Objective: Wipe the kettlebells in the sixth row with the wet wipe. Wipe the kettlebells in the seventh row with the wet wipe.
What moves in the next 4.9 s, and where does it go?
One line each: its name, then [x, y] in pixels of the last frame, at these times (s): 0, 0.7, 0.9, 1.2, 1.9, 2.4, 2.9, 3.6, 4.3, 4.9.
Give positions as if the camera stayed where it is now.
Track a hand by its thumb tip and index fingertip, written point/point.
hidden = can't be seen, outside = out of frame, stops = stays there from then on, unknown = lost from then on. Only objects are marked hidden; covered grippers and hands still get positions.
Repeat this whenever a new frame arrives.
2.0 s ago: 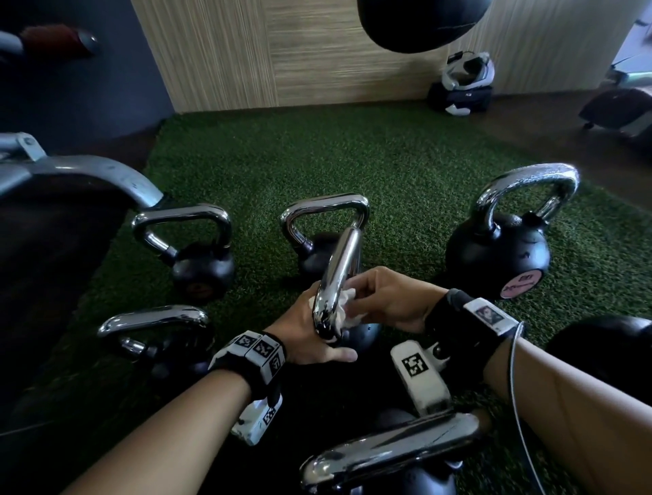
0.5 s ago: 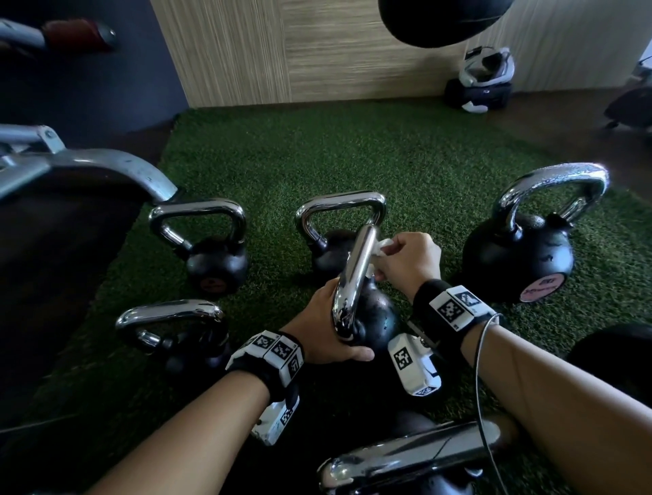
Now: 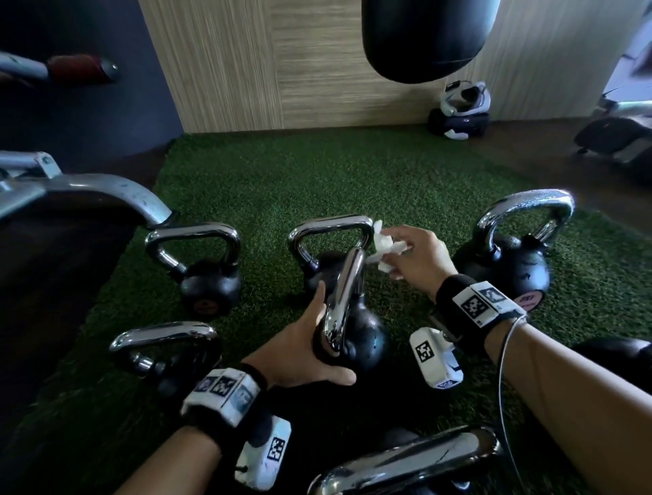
white wet wipe: [385, 247] [371, 252] [386, 260] [406, 268] [575, 375] [461, 452] [485, 454] outside [397, 485] outside
black kettlebell with chrome handle: [405, 474] [405, 474] [405, 474] [405, 474] [405, 474] [394, 494] [391, 488] outside outside outside
left hand: [355, 381]/[330, 287] [327, 339]/[345, 270] [312, 318]/[340, 266] [312, 320]/[329, 274] outside outside outside outside [403, 478]/[396, 445] outside/[294, 478]
right hand: [386, 258]/[383, 235] [379, 267]/[371, 253] [395, 280]/[392, 269] [393, 283]/[389, 265] [583, 400]/[545, 361] [488, 451]/[460, 409] [518, 446]/[491, 430] outside/[532, 493] [491, 481]/[494, 420] [438, 489]/[434, 452]

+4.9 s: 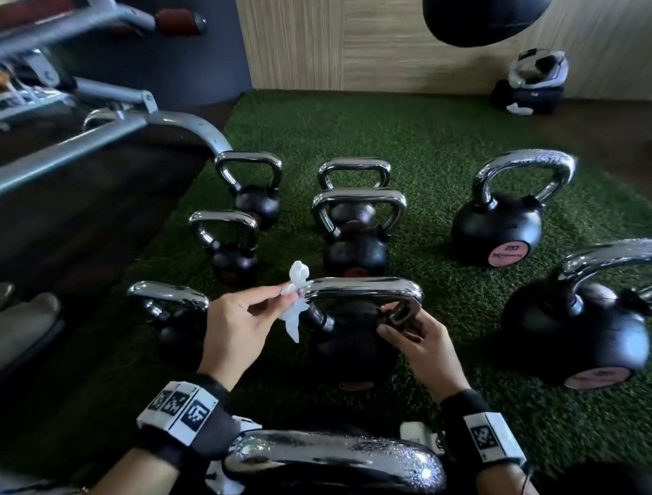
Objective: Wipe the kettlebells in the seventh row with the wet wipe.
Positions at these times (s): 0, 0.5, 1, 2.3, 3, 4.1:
white wet wipe: [295, 298] [306, 330] [353, 284] [351, 295] [346, 368] [403, 267]
black kettlebell with chrome handle: [357, 331] [355, 331] [365, 314] [363, 316] stops
left hand: [290, 300]/[288, 284] [311, 326]/[309, 318] [355, 284]/[356, 283] [352, 294]/[348, 290] [352, 365]/[351, 354] [331, 310]/[341, 281]
right hand: [381, 328]/[386, 311] [381, 335]/[388, 319] [388, 355]/[380, 337] [374, 335]/[378, 303] [375, 336]/[380, 306] [402, 272]/[403, 257]

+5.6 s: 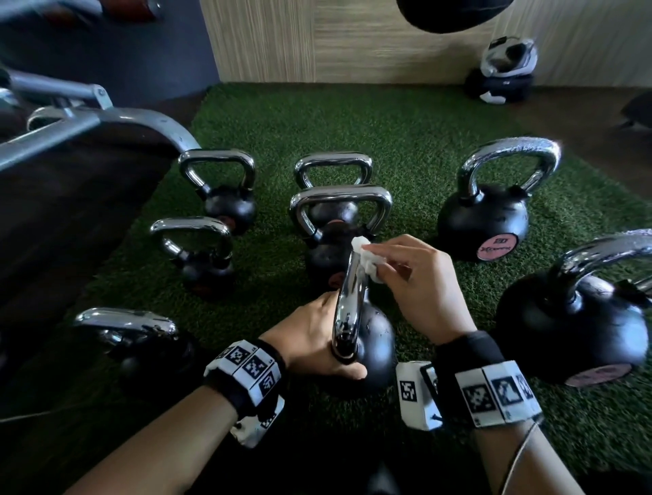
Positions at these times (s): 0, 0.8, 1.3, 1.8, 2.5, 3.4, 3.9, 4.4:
white wet wipe: [368, 257] [361, 328] [312, 352] [325, 307] [370, 277] [376, 282] [390, 289] [426, 326]
black kettlebell with chrome handle: [357, 325] [354, 320] [350, 332] [350, 334] [351, 334] [348, 334] [354, 341] [357, 352]
left hand: [365, 372]/[361, 296] [359, 370]/[351, 327] [353, 389]/[359, 305] [357, 397]/[360, 326] [354, 394]/[357, 298] [327, 321]/[340, 284] [328, 357]/[356, 276] [306, 323]/[358, 268]
right hand: [377, 266]/[366, 247] [361, 339]/[355, 325] [345, 346]/[334, 351] [346, 327]/[338, 314] [360, 283]/[374, 282] [378, 286]/[385, 277] [362, 315]/[371, 296] [400, 337]/[408, 315]

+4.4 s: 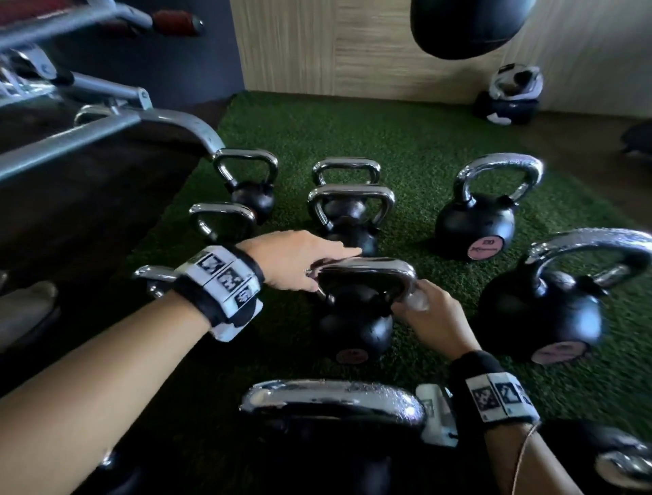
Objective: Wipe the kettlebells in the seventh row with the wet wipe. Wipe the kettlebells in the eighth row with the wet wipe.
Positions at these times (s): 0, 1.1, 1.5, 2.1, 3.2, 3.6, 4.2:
white wet wipe: [416, 299] [338, 383] [398, 391] [410, 468] [309, 390] [284, 387] [243, 400]
black kettlebell with chrome handle: [358, 308] [330, 320] stops
black kettlebell with chrome handle: [330, 439] [331, 436] [335, 439] [334, 439] [300, 475] [318, 457] [312, 455]
left hand: [319, 285]/[363, 245] outside/[322, 423] outside/[322, 419] outside/[316, 424] [311, 416]/[317, 387] [272, 399]/[280, 374] [234, 432]/[234, 403]
right hand: [393, 306]/[401, 291] [358, 399]/[343, 370] [413, 424]/[397, 384] [413, 437]/[397, 454] [411, 451]/[424, 396] [355, 446]/[378, 419] [362, 454]/[382, 424]

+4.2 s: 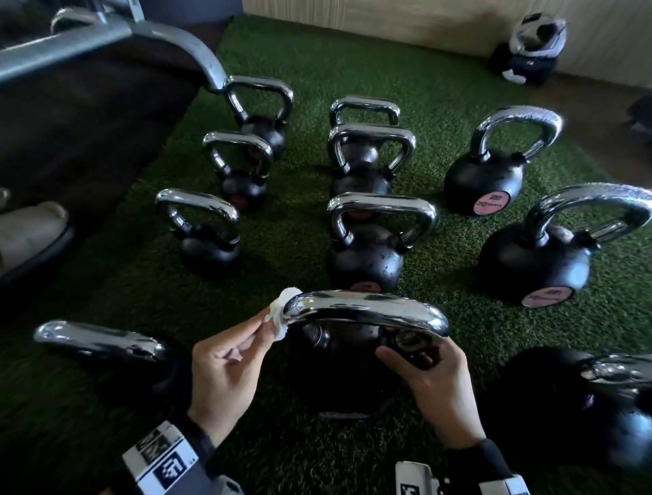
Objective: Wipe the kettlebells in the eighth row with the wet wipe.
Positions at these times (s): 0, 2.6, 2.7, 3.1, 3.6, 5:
white wet wipe: [281, 310] hidden [382, 364] [364, 330] [373, 262] [379, 274]
black kettlebell with chrome handle: [354, 349] hidden [359, 320] stops

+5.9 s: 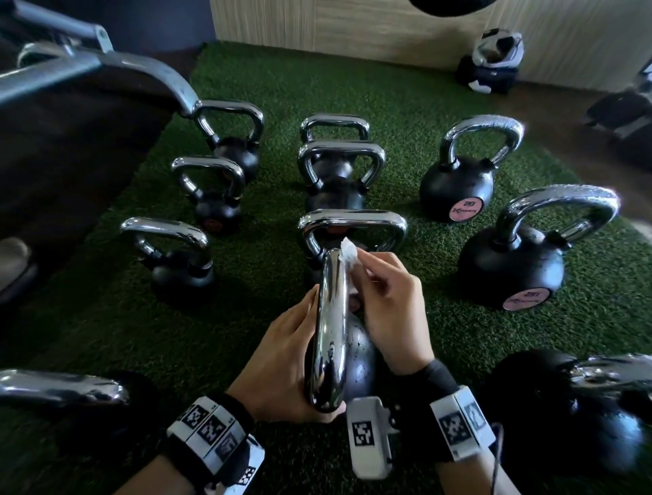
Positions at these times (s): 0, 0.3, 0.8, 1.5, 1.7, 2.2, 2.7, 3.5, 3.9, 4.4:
white wet wipe: [349, 255] [352, 263] [349, 363] [358, 353] [356, 365] [342, 360] [350, 292] [347, 276] [346, 312] [344, 376]
left hand: [347, 410]/[330, 311] [347, 407]/[337, 307] [345, 409]/[338, 309] [324, 426]/[347, 319] [322, 422]/[341, 311] [322, 424]/[338, 312] [326, 423]/[336, 301] [330, 406]/[330, 298] [319, 419]/[322, 294] [340, 281]/[358, 259]
right hand: [355, 268]/[350, 252] [360, 274]/[356, 252] [345, 391]/[351, 369] [335, 362]/[327, 355] [326, 372]/[322, 377] [338, 370]/[325, 362] [338, 313]/[337, 300] [344, 287]/[346, 291] [345, 300]/[345, 299] [284, 412]/[315, 376]

